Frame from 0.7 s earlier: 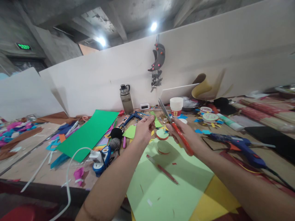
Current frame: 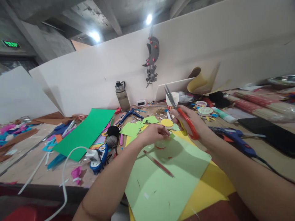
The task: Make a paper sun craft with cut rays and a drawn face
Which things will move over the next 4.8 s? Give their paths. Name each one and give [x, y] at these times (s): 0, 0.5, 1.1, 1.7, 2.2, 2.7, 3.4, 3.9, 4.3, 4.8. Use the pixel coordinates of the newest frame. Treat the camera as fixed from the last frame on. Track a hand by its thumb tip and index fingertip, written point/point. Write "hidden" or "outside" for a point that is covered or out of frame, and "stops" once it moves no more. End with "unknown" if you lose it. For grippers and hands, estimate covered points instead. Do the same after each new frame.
red-handled scissors: [182, 114] [179, 117] [176, 121] [173, 123] [173, 123] [173, 124] [173, 124] [170, 129] stops
light green paper offcut: [131, 129] [131, 129] [135, 131] [137, 129] [137, 129] [138, 129] [136, 126] [139, 125] [142, 124] [141, 125]
left hand: [170, 139]/[170, 136] [174, 138]/[175, 139] [134, 126]/[133, 126] [139, 133]/[136, 128] [138, 131]/[138, 130] [137, 137]/[134, 135] [144, 115]/[141, 116] [146, 122]/[144, 108] [147, 128]/[146, 107] [147, 130]/[151, 114]
right hand: [169, 111]/[175, 115] [166, 115]/[168, 115] [166, 118]/[168, 117] [164, 120]/[165, 117] [164, 120]/[165, 118] [164, 120]/[165, 118] [163, 121]/[163, 118] [161, 127]/[160, 125] [161, 127]/[159, 122] [161, 127]/[158, 123]

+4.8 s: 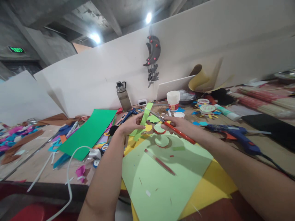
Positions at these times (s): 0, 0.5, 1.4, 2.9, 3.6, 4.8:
red-handled scissors: [171, 127] [173, 128] [174, 128] [172, 130] [171, 129] [175, 114]
light green paper offcut: [142, 124] [143, 125] [142, 125] [143, 127] [140, 130] [125, 129]
left hand: [148, 129]/[151, 113] [146, 131]/[152, 115] [146, 131]/[151, 116] [144, 122]/[141, 121] [143, 125]/[141, 119] [171, 123]/[160, 104]
right hand: [162, 126]/[159, 122] [162, 126]/[161, 126] [162, 128]/[161, 127] [171, 129]/[169, 124] [174, 130]/[171, 124] [165, 115]/[169, 107]

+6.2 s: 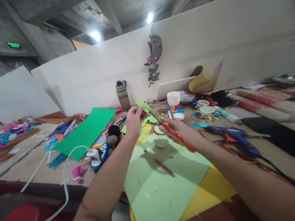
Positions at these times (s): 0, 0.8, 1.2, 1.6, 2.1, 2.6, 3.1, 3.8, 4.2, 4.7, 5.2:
red-handled scissors: [170, 129] [169, 129] [169, 129] [169, 129] [169, 129] [169, 129] [169, 130] [169, 132] [174, 128] [172, 134] [172, 136]
small light green paper strip: [144, 106] [144, 106] [144, 106] [143, 107] [146, 107] [146, 108] [148, 110] [147, 118] [142, 123] [147, 130] hidden
left hand: [144, 105]/[142, 110] [144, 105]/[142, 110] [144, 105]/[142, 110] [142, 105]/[140, 109] [146, 106]/[143, 111] [144, 105]/[142, 111] [147, 107]/[143, 112] [146, 115]/[143, 118] [144, 118]/[141, 119] [146, 138]/[148, 135] [146, 138]/[147, 134]
right hand: [157, 128]/[162, 130] [157, 129]/[162, 130] [157, 129]/[160, 130] [157, 129]/[161, 131] [157, 128]/[160, 130] [156, 129]/[162, 132] [157, 129]/[162, 132] [155, 131]/[160, 134] [161, 125]/[164, 126] [170, 130]/[170, 127] [174, 135]/[168, 127]

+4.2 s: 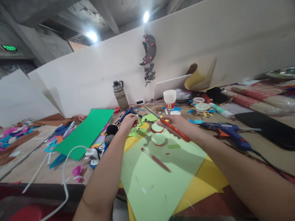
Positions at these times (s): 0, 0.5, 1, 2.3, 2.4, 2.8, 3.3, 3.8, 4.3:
red-handled scissors: [168, 125] [168, 131] [168, 134] [169, 133] [169, 133] [172, 136] stops
small light green paper strip: [139, 122] [144, 128] hidden hidden hidden [146, 122] [157, 117] [158, 116] [161, 117]
left hand: [141, 117]/[138, 118] [143, 137]/[145, 134] [144, 136]/[145, 133] [141, 136]/[141, 134] [141, 137]/[141, 134] [147, 126]/[143, 123] [161, 121]/[154, 121] [162, 120]/[155, 119] [164, 121]/[160, 121]
right hand: [156, 123]/[160, 125] [166, 128]/[167, 125] [170, 132]/[165, 125] [172, 131]/[169, 124] [171, 131]/[169, 124] [158, 123]/[157, 119] [159, 118]/[161, 120] [160, 116]/[161, 121] [161, 115]/[163, 120]

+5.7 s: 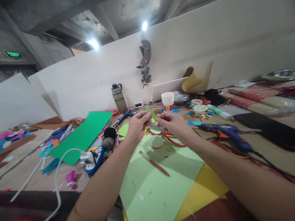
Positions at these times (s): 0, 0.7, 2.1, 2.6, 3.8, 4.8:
red-handled scissors: [169, 137] [169, 137] [162, 120] [159, 124] [161, 129] [166, 124]
small light green paper strip: [151, 114] [151, 113] [138, 109] [137, 108] [138, 108] [136, 116]
left hand: [152, 113]/[150, 115] [154, 114]/[151, 117] [139, 109]/[138, 111] [139, 108]/[137, 110] [141, 109]/[139, 112] [138, 117]/[133, 118]
right hand: [155, 119]/[158, 122] [155, 120]/[159, 124] [159, 123]/[154, 112] [152, 127]/[152, 117] [151, 127]/[151, 126] [156, 126]/[153, 119]

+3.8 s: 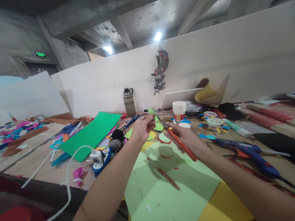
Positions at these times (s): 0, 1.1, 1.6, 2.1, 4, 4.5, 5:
red-handled scissors: [175, 136] [181, 133] [183, 135] [183, 138] [203, 160] [204, 162] [204, 165]
small light green paper strip: [152, 112] [149, 120] [149, 122] [149, 124] [156, 141] [155, 134] [163, 137]
left hand: [155, 115]/[152, 117] [152, 121]/[145, 122] [151, 126]/[145, 125] [149, 127]/[145, 125] [160, 138]/[156, 138] [158, 133]/[153, 135] [164, 140]/[159, 141]
right hand: [164, 133]/[163, 132] [170, 133]/[165, 125] [170, 138]/[166, 134] [170, 141]/[170, 141] [207, 158]/[202, 149] unknown

